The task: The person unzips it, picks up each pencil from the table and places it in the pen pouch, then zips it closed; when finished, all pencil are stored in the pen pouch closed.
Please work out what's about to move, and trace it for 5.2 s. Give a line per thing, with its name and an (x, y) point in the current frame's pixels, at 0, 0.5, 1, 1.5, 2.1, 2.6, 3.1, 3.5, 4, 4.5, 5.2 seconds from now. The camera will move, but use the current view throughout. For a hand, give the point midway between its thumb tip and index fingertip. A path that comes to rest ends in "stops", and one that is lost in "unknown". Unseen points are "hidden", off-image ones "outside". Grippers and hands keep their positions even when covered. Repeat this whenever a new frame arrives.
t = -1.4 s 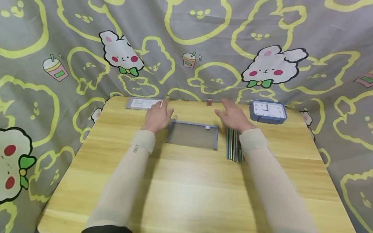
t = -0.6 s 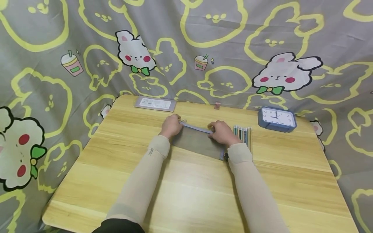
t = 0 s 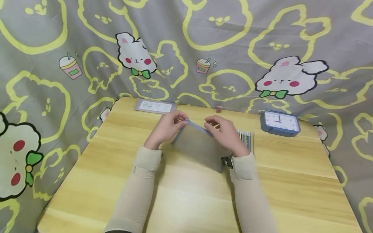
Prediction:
gray mesh zipper pen pouch: (199, 146) (194, 150) (198, 150) (187, 135) (190, 135) (194, 137) (195, 138) (199, 138) (200, 143) (204, 132) (198, 134)
left hand: (188, 122) (195, 126) (194, 126) (167, 113) (167, 114) (170, 116) (173, 116) (175, 117) (181, 118) (198, 125) (175, 127)
right hand: (206, 123) (196, 124) (198, 130) (220, 138) (227, 142) (231, 142) (227, 145) (214, 140) (203, 133) (210, 126) (225, 129)

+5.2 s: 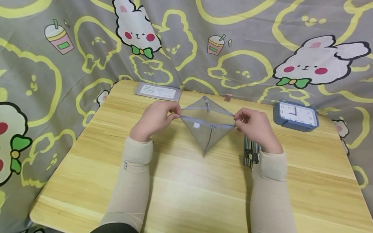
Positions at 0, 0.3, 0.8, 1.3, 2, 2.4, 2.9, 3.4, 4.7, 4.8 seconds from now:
gray mesh zipper pen pouch: (207, 126) (205, 126) (210, 131) (212, 131) (213, 132) (211, 132) (211, 133) (213, 133) (206, 140) (207, 140)
yellow pencil: hidden hidden hidden (267, 146) (268, 147) (268, 149) (269, 148) (267, 127) (218, 138) (218, 138)
left hand: (180, 117) (180, 116) (195, 122) (197, 122) (199, 123) (199, 122) (199, 122) (200, 123) (203, 125) (203, 125)
right hand: (237, 121) (234, 123) (234, 124) (277, 127) (270, 141) (271, 148) (272, 150) (270, 121) (216, 131) (216, 130)

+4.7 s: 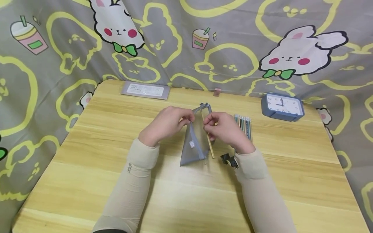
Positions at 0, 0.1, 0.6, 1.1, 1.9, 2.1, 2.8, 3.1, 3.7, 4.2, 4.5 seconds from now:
yellow pencil: (207, 135) (207, 135) (198, 137) hidden hidden hidden hidden hidden hidden hidden hidden
yellow pencil: (252, 137) (252, 137) (252, 137) (252, 137) (252, 141) (252, 140) (254, 135) (256, 134) (243, 128) (216, 140) (211, 137)
right hand: (205, 127) (205, 126) (206, 124) (247, 114) (254, 137) (255, 138) (259, 140) (259, 137) (244, 121) (214, 133) (210, 130)

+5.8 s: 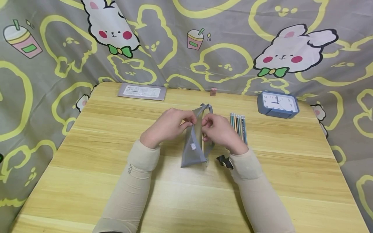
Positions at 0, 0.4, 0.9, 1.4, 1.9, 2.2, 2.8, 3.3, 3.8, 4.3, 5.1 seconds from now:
light blue pencil: (245, 131) (245, 131) (245, 131) (245, 131) (244, 137) (239, 138) (240, 135) (203, 141) (198, 137) (192, 131) hidden
right hand: (203, 129) (202, 129) (213, 121) (250, 124) (245, 127) (246, 128) (244, 127) (212, 134) (202, 125) (198, 123) (244, 127)

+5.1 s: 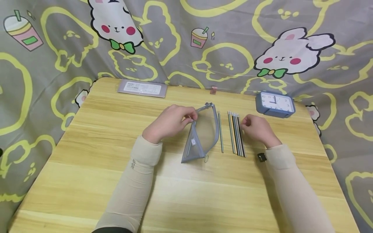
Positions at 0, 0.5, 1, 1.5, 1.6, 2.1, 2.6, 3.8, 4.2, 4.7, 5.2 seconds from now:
dark navy pencil: (242, 136) (242, 135) (244, 138) (233, 135) (226, 139) (209, 135) (206, 133) hidden hidden hidden hidden
yellow pencil: (240, 136) (240, 136) (240, 136) (240, 136) (240, 136) (240, 136) (240, 136) (240, 136) (238, 136) (241, 136) (231, 134)
right hand: (243, 125) (242, 129) (243, 132) (233, 130) (226, 132) (208, 130) (205, 126) (241, 122) (237, 126) (239, 131) (232, 128)

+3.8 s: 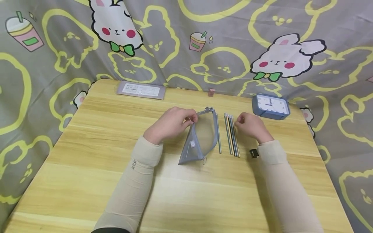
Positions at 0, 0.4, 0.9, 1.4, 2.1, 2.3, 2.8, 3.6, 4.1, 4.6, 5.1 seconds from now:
yellow pencil: (236, 136) (235, 137) (238, 137) (228, 135) (207, 137) (207, 136) (205, 134) (199, 133) hidden hidden hidden
right hand: (238, 123) (234, 127) (236, 132) (229, 128) (207, 128) (207, 127) (206, 127) (201, 129) (225, 125) (234, 130) (234, 130)

